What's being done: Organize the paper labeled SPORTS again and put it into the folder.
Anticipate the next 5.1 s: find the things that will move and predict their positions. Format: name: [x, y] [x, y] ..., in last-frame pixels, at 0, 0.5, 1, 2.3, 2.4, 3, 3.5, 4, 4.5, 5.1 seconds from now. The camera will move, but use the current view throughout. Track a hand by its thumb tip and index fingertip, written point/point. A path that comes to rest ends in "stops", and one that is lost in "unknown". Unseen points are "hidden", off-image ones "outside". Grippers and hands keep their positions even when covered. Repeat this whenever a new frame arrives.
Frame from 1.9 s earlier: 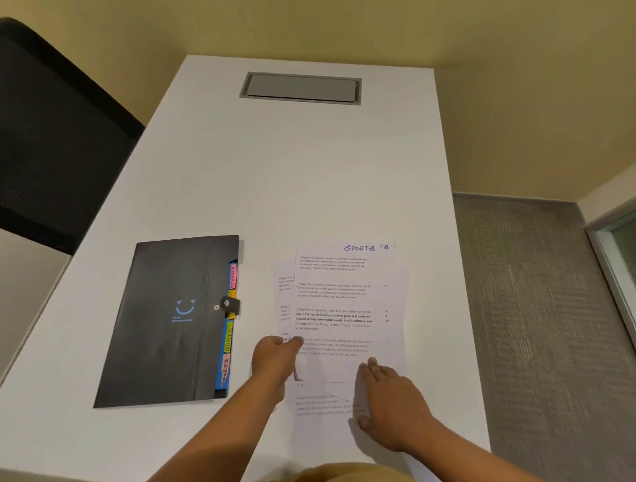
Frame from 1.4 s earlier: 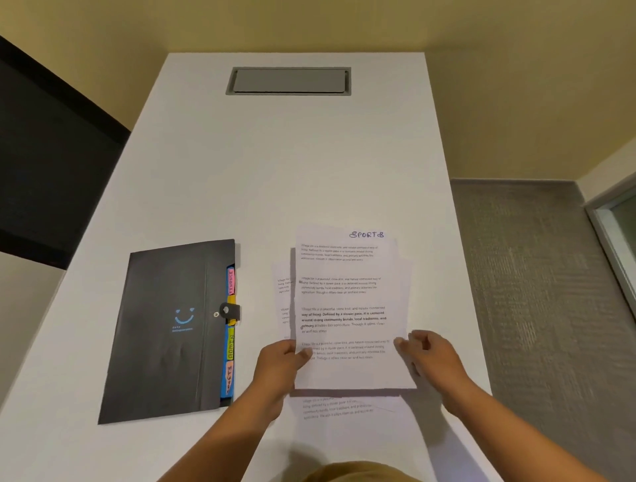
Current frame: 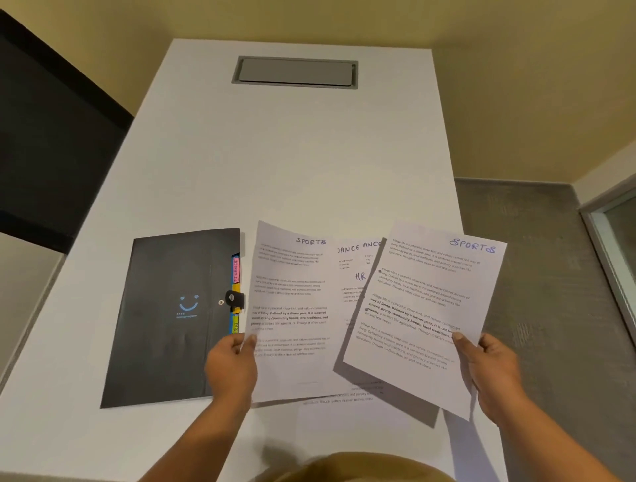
papers labeled SPORTS: [425, 313] [375, 307] [392, 311] [419, 331] [400, 334] [383, 308] [354, 324] [354, 332] [348, 320] [372, 333]
papers labeled HR: [348, 313] [273, 322] [297, 325] [209, 407] stops
left hand: [252, 334]/[253, 340] [289, 352]/[272, 358] [262, 338]/[265, 332] [296, 333]/[274, 322] [311, 314]/[308, 312] [329, 332]/[321, 314] [307, 334]/[303, 322] [234, 381]/[192, 351] [192, 391]/[198, 355] [218, 382]/[213, 344]
right hand: [454, 336]/[453, 330] [410, 327]/[403, 319] [423, 329]/[420, 324] [458, 350]/[451, 342] [436, 344]/[432, 335] [386, 342]/[390, 323] [380, 347]/[375, 348] [382, 345]/[376, 346] [375, 331]/[372, 331] [397, 349]/[393, 344]

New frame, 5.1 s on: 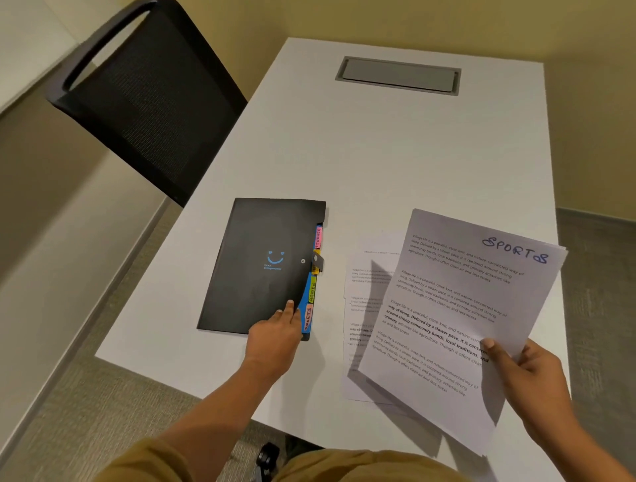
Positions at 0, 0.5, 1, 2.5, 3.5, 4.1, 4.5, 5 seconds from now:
papers labeled SPORTS: [460, 320] [474, 311] [414, 260] [431, 300] [315, 256] [285, 266] [269, 271] [259, 284]
black smiley folder with tabs: [266, 265] [267, 264] [259, 267] [256, 265] [229, 269] [226, 265] [223, 259] [216, 254]
left hand: [296, 337]/[296, 303] [289, 324]/[285, 307] [269, 318]/[271, 301] [271, 339]/[277, 310] [242, 331]/[229, 341] [241, 315]/[239, 325] [235, 317]/[234, 324] [226, 309]/[232, 316]
right hand: [486, 339]/[482, 334] [497, 328]/[492, 330] [446, 268]/[442, 268] [464, 304]/[459, 300] [348, 245]/[347, 242] [277, 257]/[297, 234] [268, 251]/[277, 232] [265, 265]/[272, 249]

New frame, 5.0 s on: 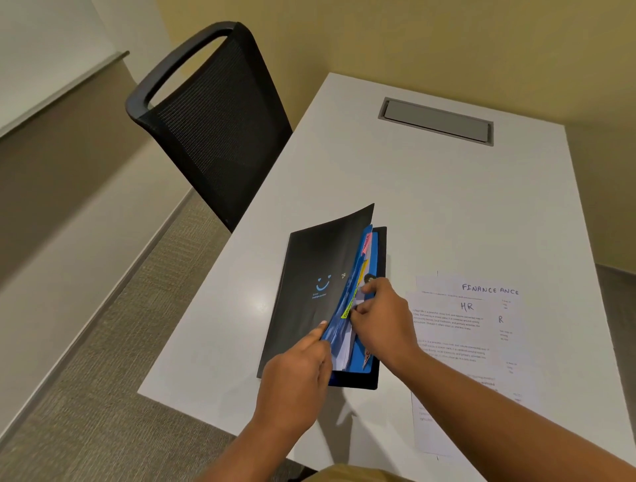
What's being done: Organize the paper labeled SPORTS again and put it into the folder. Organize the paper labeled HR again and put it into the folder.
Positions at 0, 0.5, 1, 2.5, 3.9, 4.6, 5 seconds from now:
papers labeled HR: [459, 360] [459, 360] [459, 360] [519, 405] [618, 404] outside [589, 365]
black smiley folder with tabs: [318, 295] [319, 292] [320, 303] [334, 307] stops
left hand: [333, 357]/[331, 362] [339, 352]/[340, 326] [355, 380]/[358, 352] [481, 439]/[454, 383] [486, 416]/[471, 371] [564, 349]/[557, 331] [535, 351]/[528, 339]
right hand: [353, 306]/[360, 290] [361, 301]/[372, 307] [488, 386]/[489, 376] [532, 427]/[551, 431] outside outside/[631, 364] [583, 382]/[591, 369]

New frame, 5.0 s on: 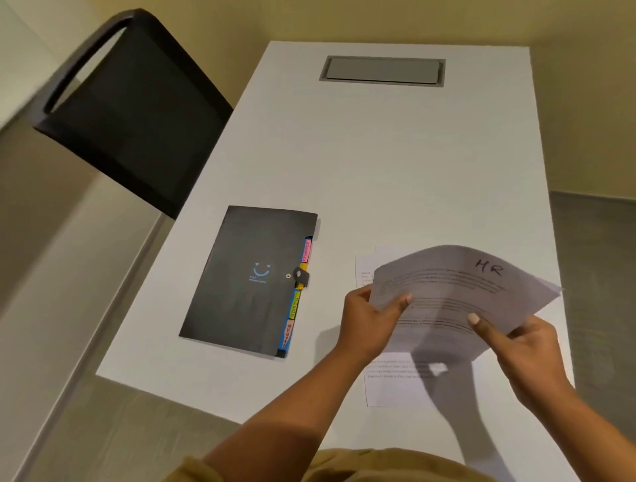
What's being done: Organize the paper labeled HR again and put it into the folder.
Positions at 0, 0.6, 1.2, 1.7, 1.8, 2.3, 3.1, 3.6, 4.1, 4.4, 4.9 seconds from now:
papers labeled HR: [452, 300] [422, 302] [393, 285] [370, 293] [368, 289] [380, 299] [379, 301] [385, 297] [331, 266] [318, 261] [307, 262]
black smiley folder with tabs: [253, 278] [250, 276] [236, 275] [230, 269] [230, 267] [234, 269] [236, 271] [238, 271] [228, 281] [223, 281] [223, 279]
left hand: [412, 293]/[405, 282] [299, 309]/[280, 299] [251, 334]/[252, 286] [250, 303]/[233, 288] [254, 307]/[232, 284] [240, 337]/[241, 292] [248, 329]/[241, 291] [242, 333]/[240, 296] [224, 323]/[230, 318] [231, 321]/[236, 309] [235, 330]/[236, 321]
right hand: [473, 318]/[476, 305] [456, 314]/[449, 324] [425, 292]/[421, 302] [402, 298]/[396, 307] [401, 294]/[395, 302] [412, 302]/[407, 305] [411, 304]/[406, 309] [416, 300]/[410, 305] [360, 264]/[350, 267] [339, 256]/[329, 258] [337, 258]/[328, 258]

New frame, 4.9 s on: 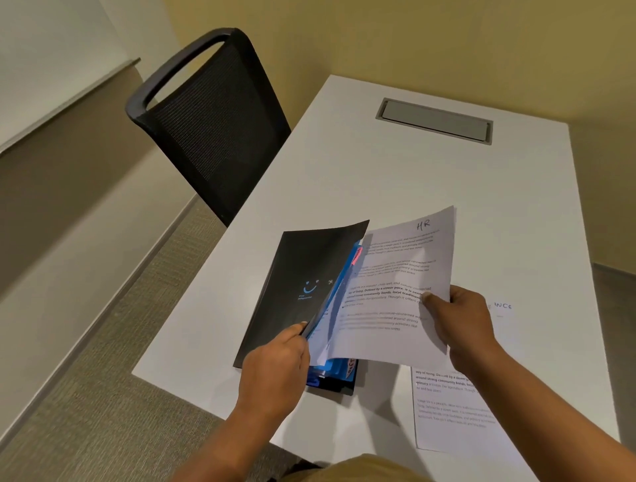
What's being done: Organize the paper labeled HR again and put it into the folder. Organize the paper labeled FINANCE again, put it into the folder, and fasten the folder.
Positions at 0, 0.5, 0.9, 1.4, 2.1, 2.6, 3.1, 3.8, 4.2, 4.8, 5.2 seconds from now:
papers labeled HR: [390, 293] [385, 289] [388, 291] [377, 303] [354, 305] [348, 338] [357, 310] hidden hidden hidden hidden
papers labeled FINANCE: [462, 383] [462, 383] [462, 383] [462, 383] [462, 383] [462, 383] [462, 383] [462, 383] [615, 392] outside outside
black smiley folder with tabs: [301, 296] [302, 298] [302, 298] [302, 295] [310, 297] [318, 303] stops
left hand: [317, 351]/[311, 342] [321, 348]/[315, 332] [323, 348]/[317, 337] [326, 346]/[319, 329] [341, 354]/[329, 330] [343, 400]/[340, 372] [346, 364]/[343, 350] [371, 401]/[371, 373] [438, 391]/[408, 361] [454, 388]/[451, 390] [458, 382]/[458, 374]
right hand: [424, 294]/[419, 293] [421, 292]/[420, 285] [420, 296]/[419, 289] [413, 303]/[412, 297] [353, 299]/[360, 297] [348, 303]/[354, 294] [349, 334]/[358, 320] [468, 391]/[471, 384] [527, 410]/[549, 419] [519, 418]/[538, 423] [524, 416]/[541, 422]

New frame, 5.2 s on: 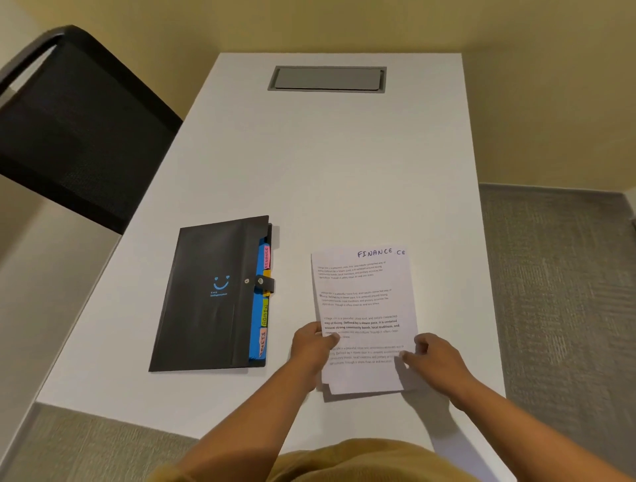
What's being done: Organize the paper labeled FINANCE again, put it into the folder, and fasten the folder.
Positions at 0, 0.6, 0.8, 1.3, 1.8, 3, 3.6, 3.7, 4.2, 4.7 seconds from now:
papers labeled FINANCE: [365, 318] [377, 337] [393, 332] [377, 309] [366, 303] [326, 305] [324, 287] [317, 283] [253, 267] [247, 286]
left hand: [338, 337]/[338, 329] [302, 336]/[311, 350] [297, 348]/[298, 344] [315, 335]/[316, 331] [330, 306]/[331, 292] [269, 259]/[276, 273] [228, 316]/[221, 321] [215, 311]/[210, 312] [199, 313]/[198, 315] [202, 309]/[196, 319]
right hand: [401, 353]/[414, 355] [421, 358]/[430, 367] [445, 360]/[447, 366] [416, 325]/[419, 314] [401, 318]/[398, 307] [366, 314]/[363, 327] [354, 301]/[348, 305] [345, 296]/[339, 298] [290, 270]/[279, 271] [272, 301]/[264, 302]

